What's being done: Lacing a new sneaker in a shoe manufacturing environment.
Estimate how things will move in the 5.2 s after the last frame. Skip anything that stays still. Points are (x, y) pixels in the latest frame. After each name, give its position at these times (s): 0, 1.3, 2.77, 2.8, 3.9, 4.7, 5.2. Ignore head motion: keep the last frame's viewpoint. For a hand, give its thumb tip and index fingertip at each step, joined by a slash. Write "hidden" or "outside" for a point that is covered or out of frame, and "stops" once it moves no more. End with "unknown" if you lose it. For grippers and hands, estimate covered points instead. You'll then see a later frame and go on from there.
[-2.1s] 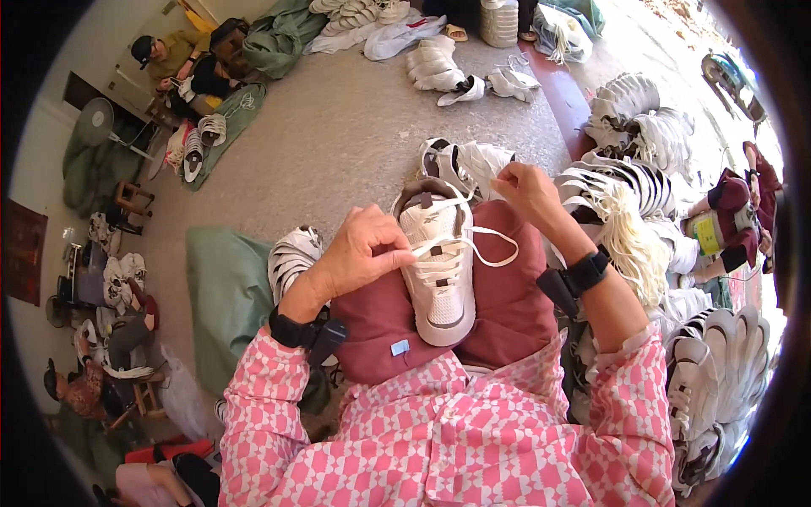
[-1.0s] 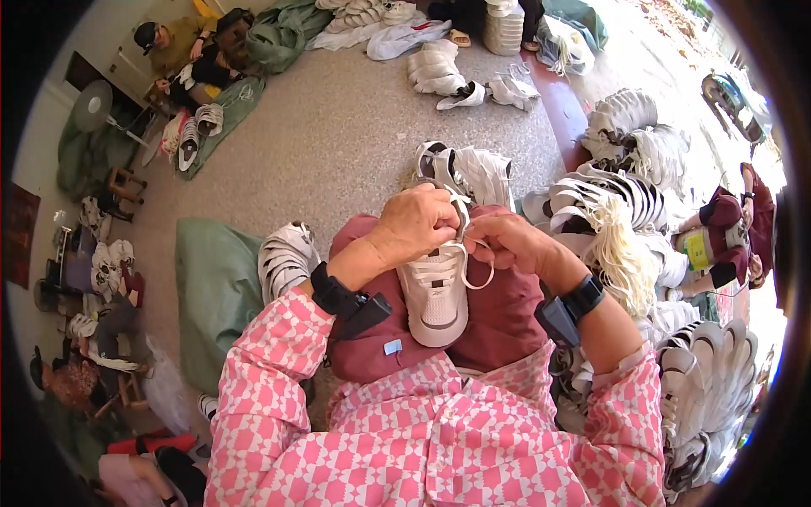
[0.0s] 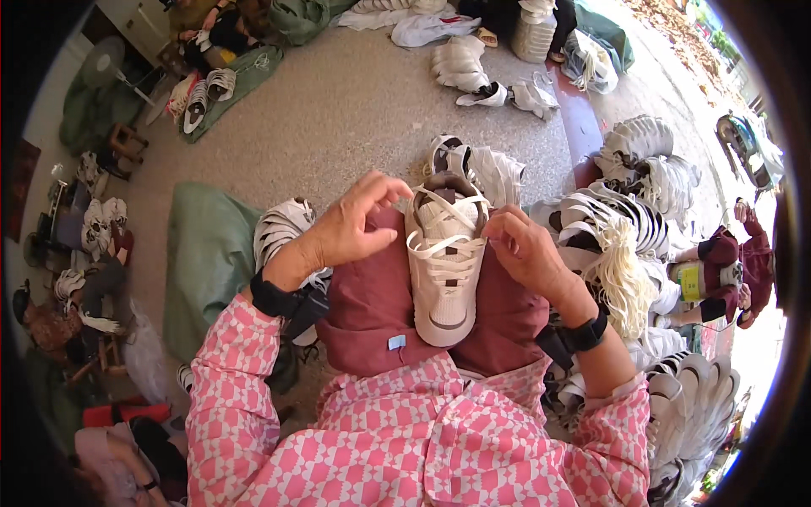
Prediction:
white sneaker upper: (445, 262) (445, 262) (444, 267) (444, 267) (447, 262) (448, 268) (496, 280)
white shoelace: (446, 241) (449, 240) (447, 244) (447, 244) (451, 256) (465, 275) (531, 294)
left hand: (392, 219)/(395, 198) (414, 264)/(419, 250) (455, 211)/(446, 224) (450, 215)/(442, 223) (424, 288)/(423, 257) (418, 153)/(426, 179) (449, 183)/(434, 211)
right hand: (499, 243)/(490, 231) (504, 239)/(492, 229) (481, 255)/(478, 242) (480, 254)/(480, 242) (486, 271)/(487, 257) (487, 230)/(475, 199) (552, 244)/(550, 210)

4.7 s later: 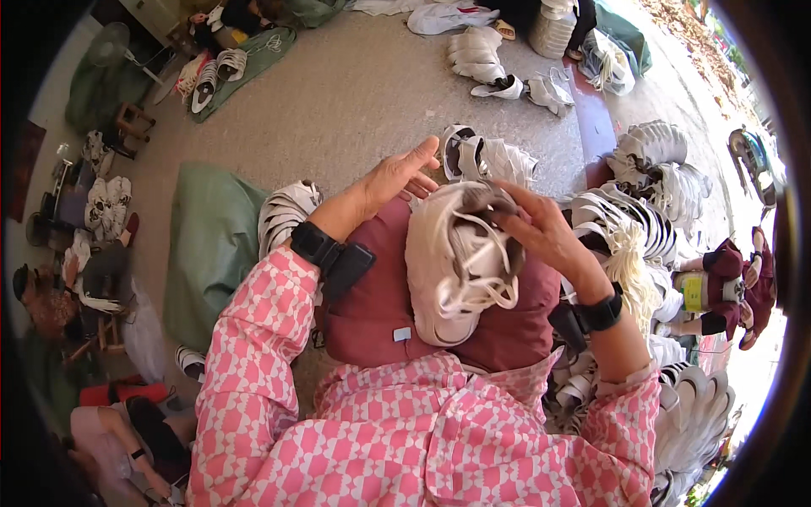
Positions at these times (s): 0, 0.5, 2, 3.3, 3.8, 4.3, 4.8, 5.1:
white sneaker upper: (459, 260) (508, 275) (617, 297) (554, 245) hidden hidden hidden hidden
white shoelace: (475, 269) (540, 292) hidden (625, 238) hidden hidden hidden hidden
white sneaker upper: hidden (445, 240) (461, 261) (249, 151) (452, 250) (455, 251) (460, 259) (456, 259)
left hand: (434, 142)/(440, 168) (464, 173)/(445, 201) (474, 212)/(460, 204) (341, 156)/(355, 131) (439, 177)/(454, 165) (450, 172)/(444, 167) (463, 245)/(466, 188) (465, 220)/(462, 170)
right hand: (501, 224)/(490, 192) (564, 243)/(565, 209) (628, 333)/(643, 307) (626, 221)/(627, 189) (481, 220)/(471, 204) (465, 171)/(463, 162) (499, 192)/(478, 183) (466, 186)/(461, 174)

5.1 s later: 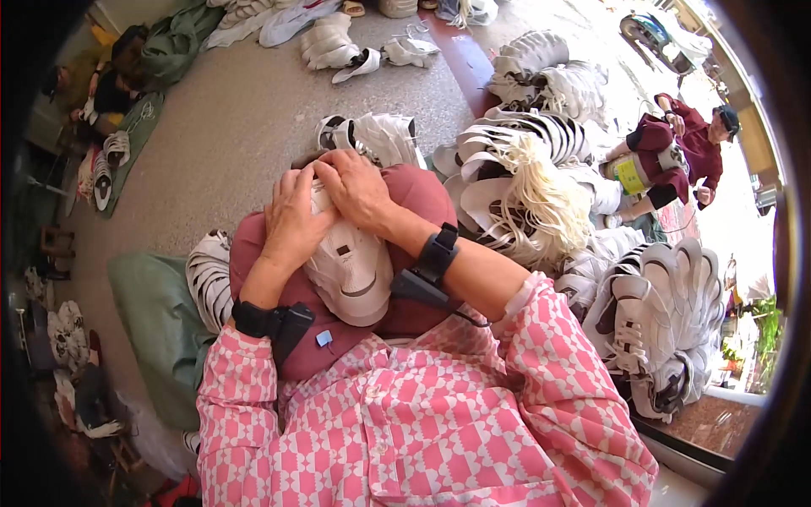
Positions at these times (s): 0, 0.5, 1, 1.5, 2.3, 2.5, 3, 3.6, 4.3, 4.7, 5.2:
white sneaker upper: (346, 247) (341, 238) (341, 238) (340, 238) (332, 232) stops
white shoelace: hidden hidden (533, 191) (626, 146) (444, 252) (426, 250) (373, 229) (449, 212) (445, 242) (475, 258) (479, 270)
left hand: (336, 208)/(314, 164) (338, 201)/(317, 165) (341, 212)/(318, 165) (338, 212)/(316, 161) (398, 313)/(399, 326) (348, 317)/(349, 332) (153, 300)/(164, 305) (168, 293)/(169, 276) (154, 305)/(153, 290) (156, 303)/(156, 282) (159, 307)/(160, 286)
right hand: (322, 176)/(318, 167) (407, 161)/(408, 157) (532, 183)/(532, 191) (675, 80)/(658, 60) (475, 208)/(473, 225) (487, 187)/(472, 191) (553, 160)/(548, 157) (687, 143)/(672, 125) (661, 151)/(653, 141) (727, 170)/(714, 148) (718, 178)/(708, 159)

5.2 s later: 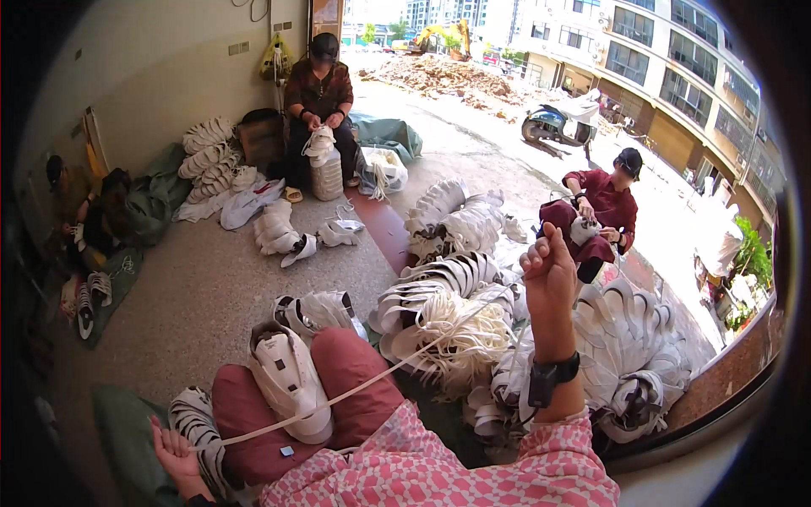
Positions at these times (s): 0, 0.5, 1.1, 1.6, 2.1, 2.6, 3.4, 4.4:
white shoelace: (378, 378) (388, 387) (401, 412) (401, 416) (401, 418) (400, 420) (363, 437) (337, 447)
left hand: (151, 427)/(152, 411) (150, 444)/(151, 434) (142, 467)/(139, 459) (138, 473)/(136, 466) (137, 468)/(137, 461) (142, 447)/(145, 441) (229, 363)/(227, 367) (232, 362)/(231, 363)
right hand: (561, 231)/(546, 224) (579, 240)/(570, 235) (585, 263)/(576, 261) (586, 263)/(579, 260) (583, 247)/(568, 241) (554, 248)/(542, 245) (409, 317)/(400, 321) (325, 352)/(331, 351)

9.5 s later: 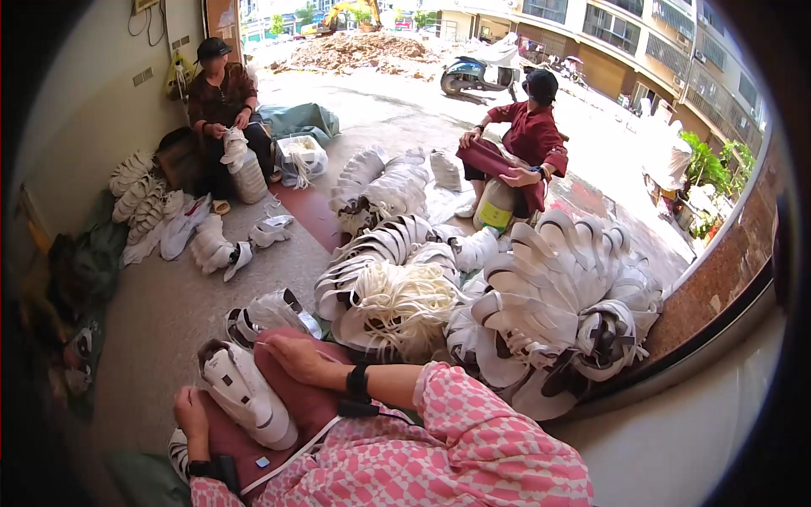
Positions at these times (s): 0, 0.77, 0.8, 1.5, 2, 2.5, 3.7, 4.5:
left hand: (191, 389)/(193, 391) (189, 390)/(191, 390) (187, 389)/(190, 390) (222, 359)/(228, 360) (214, 356)/(223, 349) (220, 398)/(227, 394) (244, 397)/(245, 392) (237, 397)/(238, 390)
right hand: (269, 349)/(270, 344) (269, 348)/(271, 347) (268, 348)/(271, 347) (265, 345)/(266, 344) (232, 344)/(232, 343) (268, 372)/(264, 370) (265, 387)/(264, 386) (263, 387)/(260, 382)

